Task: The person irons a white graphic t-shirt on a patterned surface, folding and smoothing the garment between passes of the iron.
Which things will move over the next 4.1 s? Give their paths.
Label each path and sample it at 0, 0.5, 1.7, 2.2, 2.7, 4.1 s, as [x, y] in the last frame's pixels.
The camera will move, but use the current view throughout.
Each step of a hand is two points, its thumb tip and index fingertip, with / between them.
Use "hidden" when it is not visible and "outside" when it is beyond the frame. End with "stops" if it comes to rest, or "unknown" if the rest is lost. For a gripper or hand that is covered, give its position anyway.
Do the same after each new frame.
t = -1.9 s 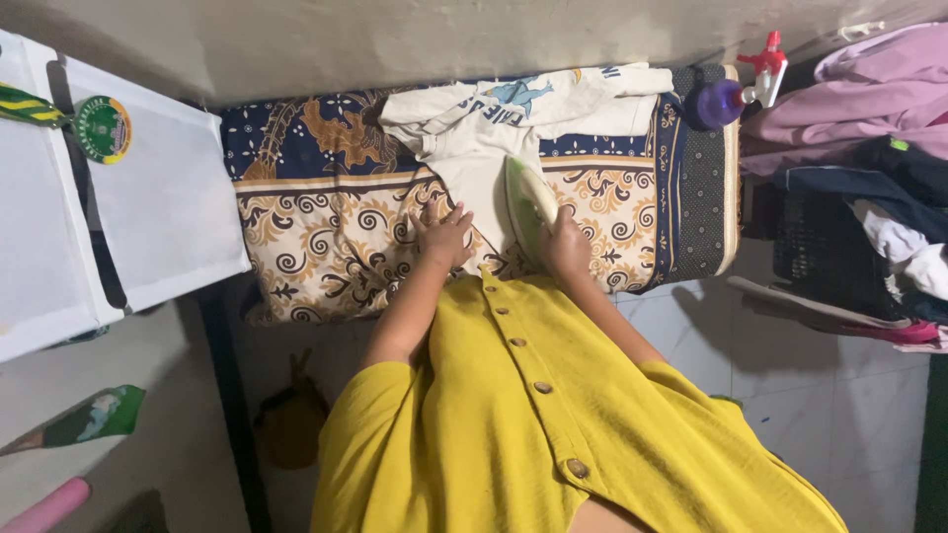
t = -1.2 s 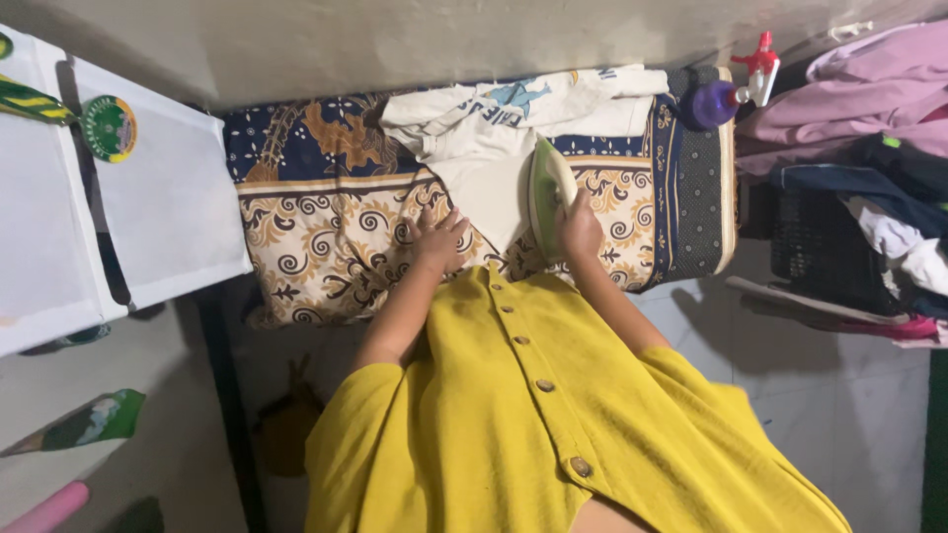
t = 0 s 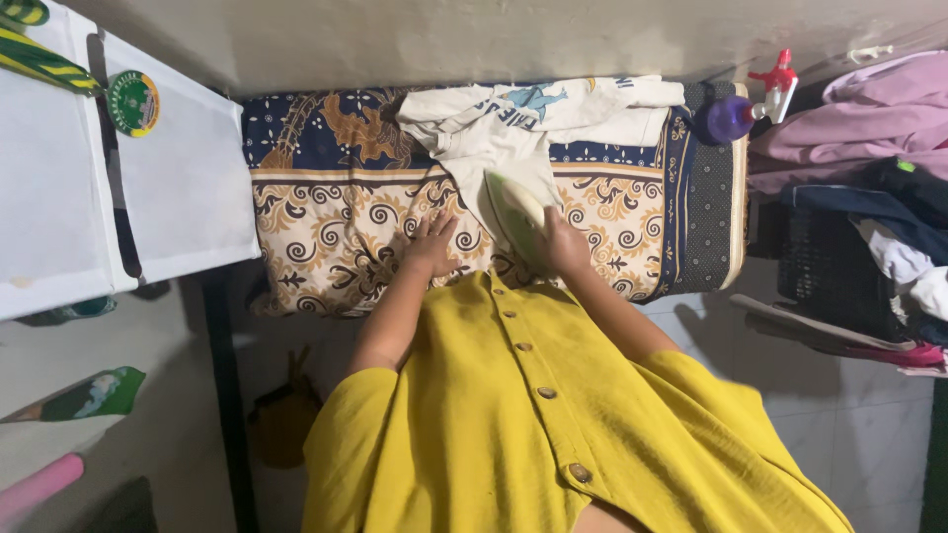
green and cream clothes iron: [518, 218] [501, 218] [590, 210] [716, 226] [745, 268] [745, 268]
white graphic t-shirt: [518, 133] [518, 133] [518, 133] [519, 131] [554, 172] [503, 226]
left hand: [459, 265]/[454, 215] [458, 261]/[455, 214] [461, 239]/[452, 205] [503, 224]/[498, 217] [477, 278]/[472, 269] [379, 66]/[353, 44]
right hand: [537, 230]/[547, 214] [522, 228]/[531, 213] [593, 226]/[610, 210] [686, 224]/[722, 209] [577, 203]/[609, 169] [664, 182]/[665, 176]

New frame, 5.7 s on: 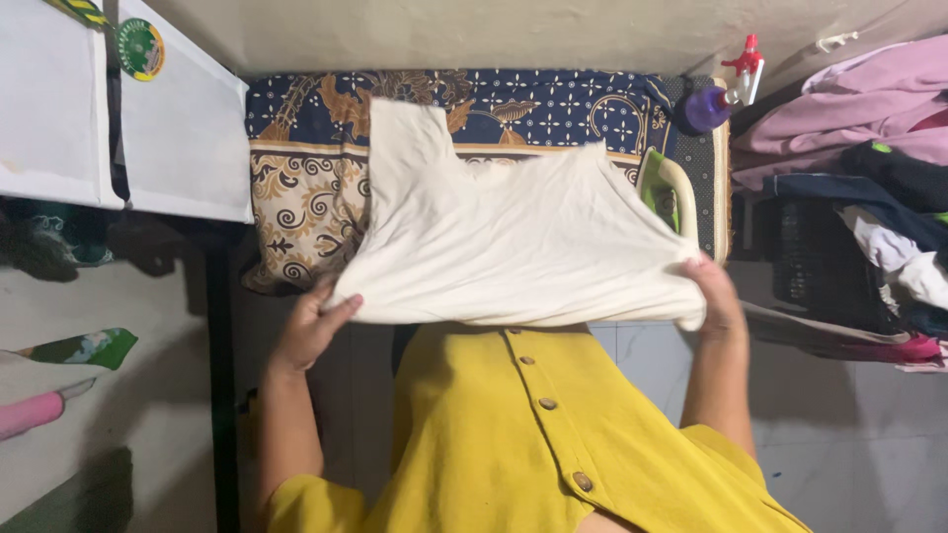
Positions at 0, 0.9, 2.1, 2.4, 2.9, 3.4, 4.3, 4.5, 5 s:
white graphic t-shirt: [504, 237] [546, 17] [502, 225] [504, 226] [490, 198] [489, 197] [494, 198] [488, 191] [478, 196]
left hand: [359, 302]/[364, 285] outside [423, 345]/[411, 320] [417, 342]/[412, 319] [436, 320]/[423, 299] [443, 275]/[435, 263] [382, 120]/[370, 112] [390, 83]/[373, 75] [385, 67]/[378, 68]
right hand: [683, 256]/[667, 243] [878, 31]/[840, 14] [624, 319]/[641, 317] [619, 329]/[635, 328] [619, 238]/[626, 236] [601, 131]/[615, 138] [609, 101]/[616, 108] [599, 103]/[614, 102] [446, 94]/[453, 99]

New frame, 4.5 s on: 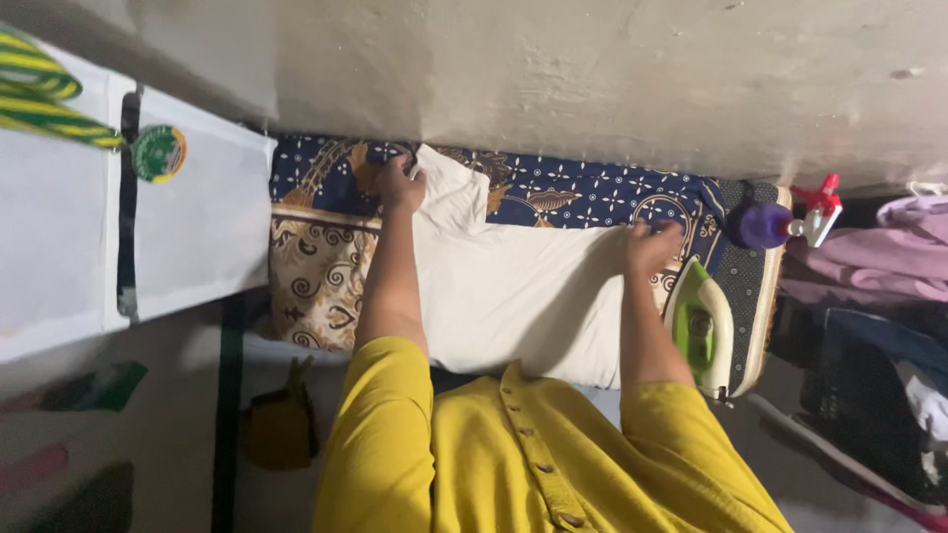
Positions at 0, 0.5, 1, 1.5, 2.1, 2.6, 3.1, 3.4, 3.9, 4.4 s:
green and cream clothes iron: [699, 329] [699, 329] [699, 329] [699, 329] [699, 329] [699, 329] [676, 323] [594, 325] [616, 287] [624, 279]
white graphic t-shirt: [511, 284] [499, 282] [493, 282] [497, 293] [490, 295] [495, 301] [488, 294] stops
left hand: [424, 169]/[407, 158] [420, 149]/[413, 148] [408, 197]/[388, 177] [398, 322]/[390, 317] [384, 357]/[377, 361] [372, 366]/[361, 361] [439, 326]/[427, 288] stops
right hand: [639, 219]/[656, 223] [481, 185]/[487, 190] [522, 231]/[529, 216] [609, 369]/[631, 360] [602, 378]/[612, 381] [619, 394]/[627, 392] [683, 342]/[705, 335] [610, 353]/[632, 340] [628, 305]/[648, 304] [633, 295]/[656, 293]

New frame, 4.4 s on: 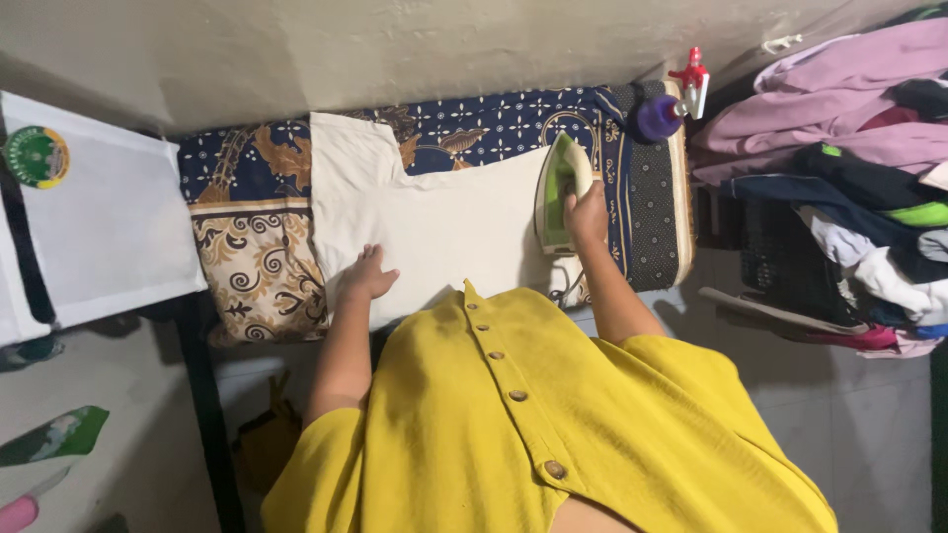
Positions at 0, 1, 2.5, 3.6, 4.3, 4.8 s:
green and cream clothes iron: [564, 192] [535, 197] [484, 241] [476, 249] [422, 175] [422, 184]
left hand: [397, 273]/[376, 243] [395, 272]/[379, 244] [380, 290]/[364, 255] [364, 265]/[353, 249] [330, 229]/[328, 230] [331, 157]/[318, 146]
right hand: [572, 196]/[593, 189] [542, 206]/[559, 196] [493, 252]/[509, 238] [482, 262]/[494, 242] [425, 181]/[438, 171] [424, 188]/[439, 178]

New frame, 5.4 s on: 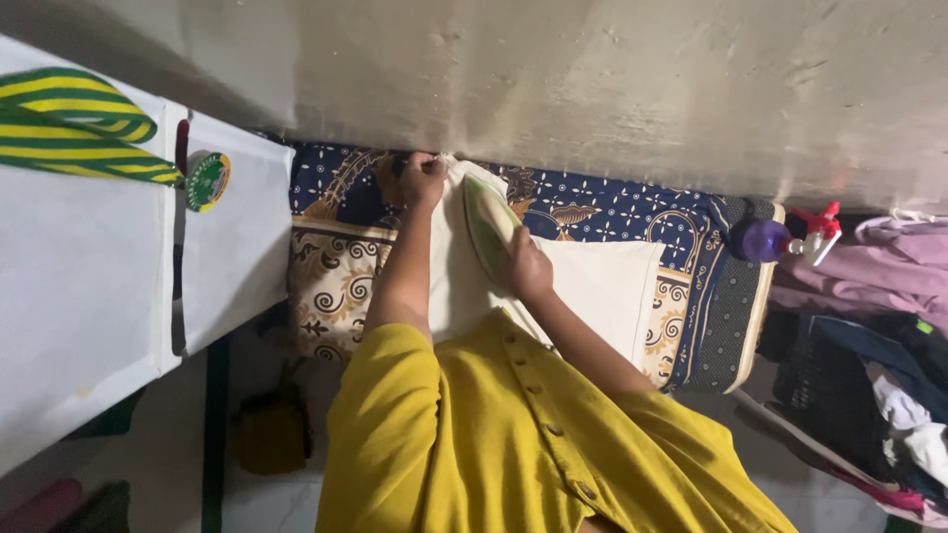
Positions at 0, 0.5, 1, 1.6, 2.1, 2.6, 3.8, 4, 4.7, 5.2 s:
green and cream clothes iron: [493, 232] [480, 236] [473, 249] [462, 254] [476, 296] [485, 311] [508, 223] [504, 231] [493, 225] [475, 206]
left hand: [443, 155]/[434, 154] [421, 265]/[404, 261] [412, 274]/[404, 269] [408, 271]/[402, 271] [401, 271]/[398, 275] [401, 271]/[398, 275] [436, 289]/[425, 253] [438, 285]/[426, 249] [435, 280]/[428, 247] [425, 282]/[425, 248]
right hand: [509, 249]/[519, 232] [489, 247]/[501, 228] [487, 255]/[500, 241] [480, 259]/[486, 245] [498, 300]/[503, 286] [507, 320]/[508, 301] [518, 233]/[533, 223] [515, 235]/[534, 228] [504, 232]/[520, 223] [480, 216]/[497, 208]

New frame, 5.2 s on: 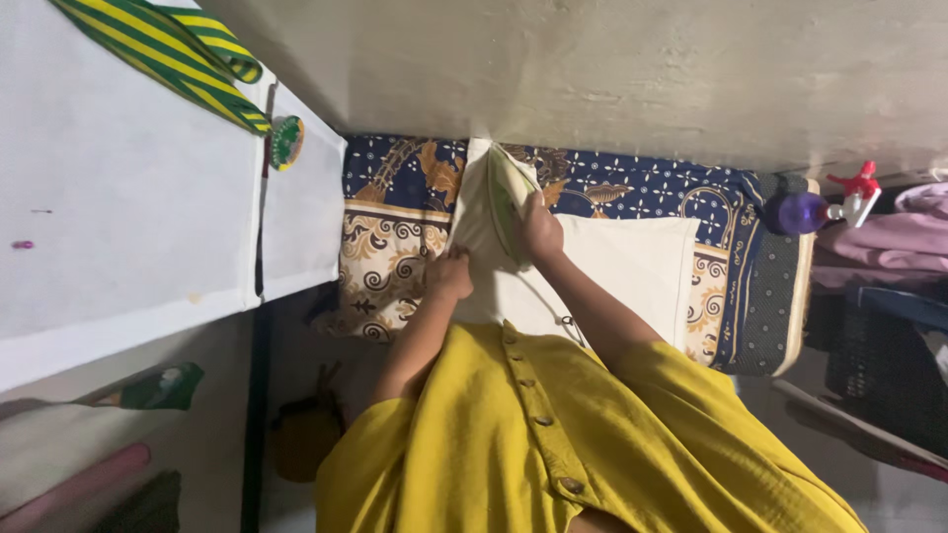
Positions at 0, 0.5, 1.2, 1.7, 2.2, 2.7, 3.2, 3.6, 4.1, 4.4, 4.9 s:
green and cream clothes iron: [512, 203] [496, 224] [498, 257] [632, 323] [564, 320] [617, 328] [617, 336] [528, 319] [513, 330] [591, 282] [598, 278]
left hand: [463, 279]/[462, 246] [463, 278]/[462, 244] [460, 278]/[452, 255] [448, 271]/[439, 272] [461, 318]/[443, 316] [461, 326]/[454, 326] [434, 327]/[429, 326] [456, 330]/[452, 330] [465, 322]/[458, 319] [451, 316]/[442, 316] [507, 324]/[497, 289]
right hand: [518, 213]/[534, 204] [503, 233]/[520, 216] [516, 262]/[522, 245] [657, 338]/[660, 317] [599, 329]/[589, 313] [636, 338]/[635, 314] [643, 341]/[642, 321] [560, 322]/[557, 309] [549, 338]/[545, 325] [608, 284]/[618, 277] [618, 289]/[628, 277]

